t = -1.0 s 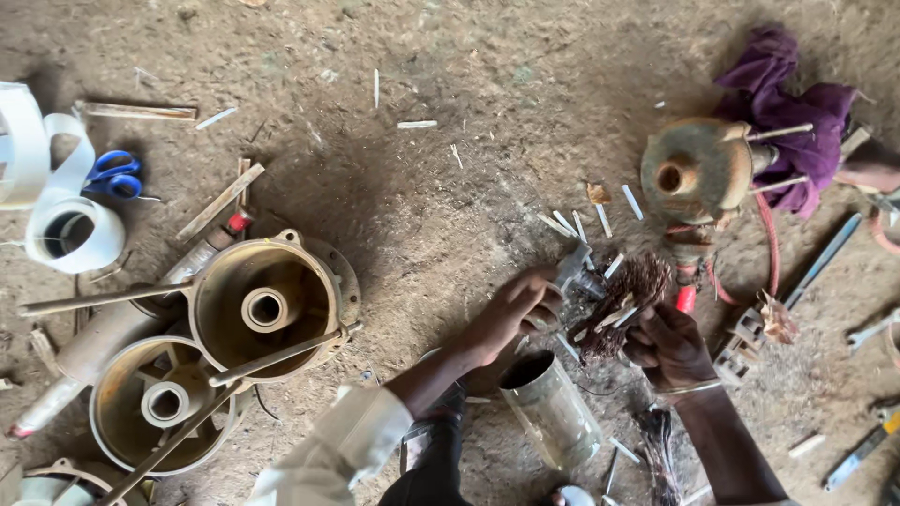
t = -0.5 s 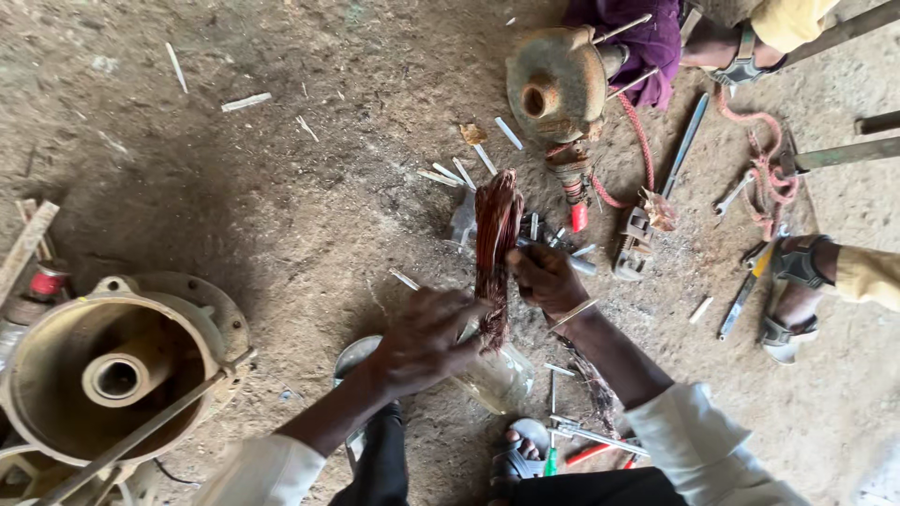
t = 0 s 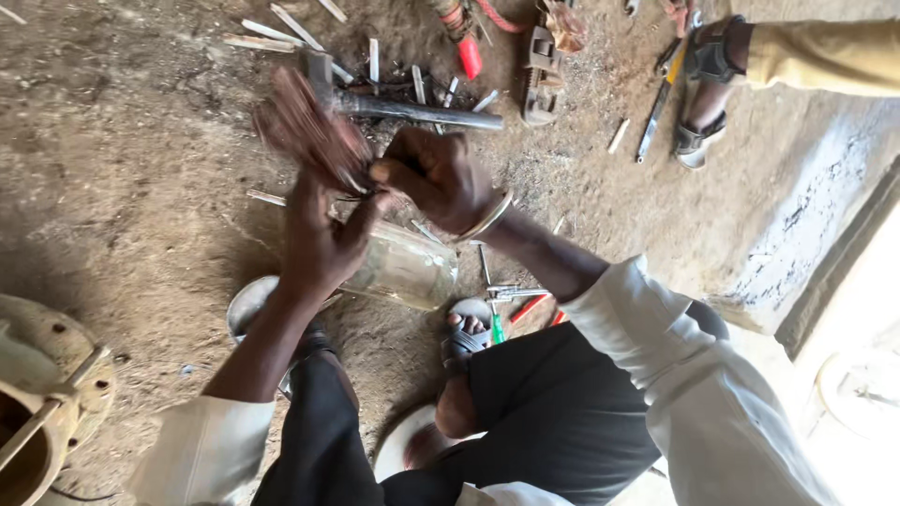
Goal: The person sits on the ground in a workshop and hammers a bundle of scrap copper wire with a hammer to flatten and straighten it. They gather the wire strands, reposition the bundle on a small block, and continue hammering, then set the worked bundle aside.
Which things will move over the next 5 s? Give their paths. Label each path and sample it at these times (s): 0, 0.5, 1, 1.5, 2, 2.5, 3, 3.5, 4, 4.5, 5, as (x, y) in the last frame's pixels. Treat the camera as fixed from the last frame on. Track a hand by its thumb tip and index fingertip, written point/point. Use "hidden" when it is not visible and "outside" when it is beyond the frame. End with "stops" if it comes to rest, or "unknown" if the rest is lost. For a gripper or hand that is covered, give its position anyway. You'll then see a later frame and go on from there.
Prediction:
reddish copper wire bundle: (321, 134) (385, 189) (231, 183) (166, 173) (126, 138) (150, 132) (160, 125) (196, 171) (158, 120) (225, 112) (223, 113)
dark wire bundle with white strips: (512, 246) (512, 246) (506, 201) (291, 97) (171, 62) (168, 61) (135, 115) (149, 202) (123, 141) (201, 132) (192, 147)
left hand: (382, 195)/(364, 162) (383, 188)/(363, 161) (268, 179)/(226, 171) (166, 165)/(63, 149) (190, 140)/(105, 95) (223, 182)/(158, 96) (196, 135)/(94, 109) (211, 152)/(203, 126) (166, 160)/(146, 158) (206, 164)/(144, 76) (273, 189)/(168, 108)
right hand: (388, 170)/(403, 177) (468, 179)/(468, 169) (490, 214)/(503, 193) (332, 134)/(346, 90) (238, 124)/(235, 56) (228, 97)/(228, 12) (199, 99)/(198, 50) (227, 224)/(223, 161) (233, 200)/(176, 88) (289, 110)/(278, 53) (405, 123)/(434, 119)

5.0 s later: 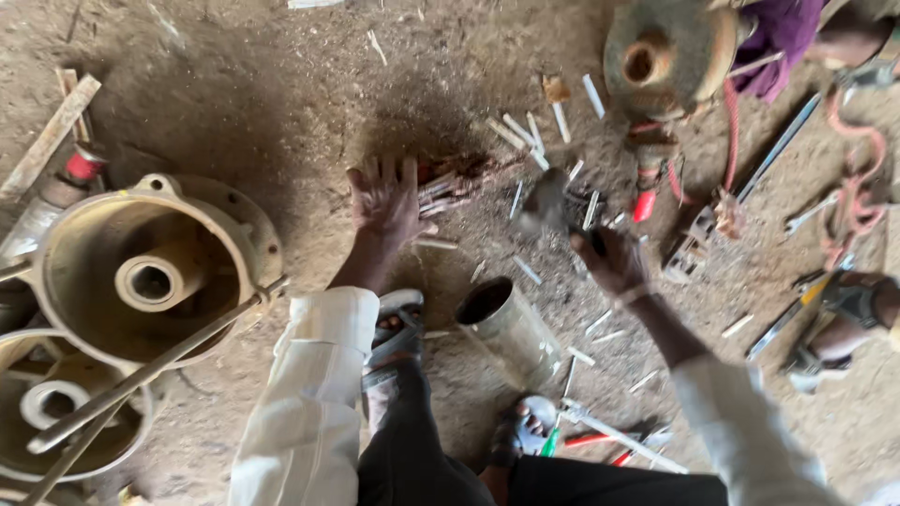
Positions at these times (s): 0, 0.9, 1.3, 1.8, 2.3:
reddish copper wire bundle: (439, 169) (433, 168) (415, 176) stops
dark wire bundle with white strips: (442, 190) (432, 198) (433, 217) (423, 224) (432, 228)
metal-handled hammer: (577, 232) (539, 216) (540, 245) (512, 226) (528, 227)
left hand: (436, 235)/(407, 150) (445, 227)/(419, 146) (432, 248)/(411, 195) (437, 267)/(408, 200) (430, 252)/(411, 207)
right hand: (566, 236)/(586, 244) (509, 220)/(538, 223) (535, 256)/(556, 255) (513, 238)/(533, 234) (530, 240)/(546, 246)

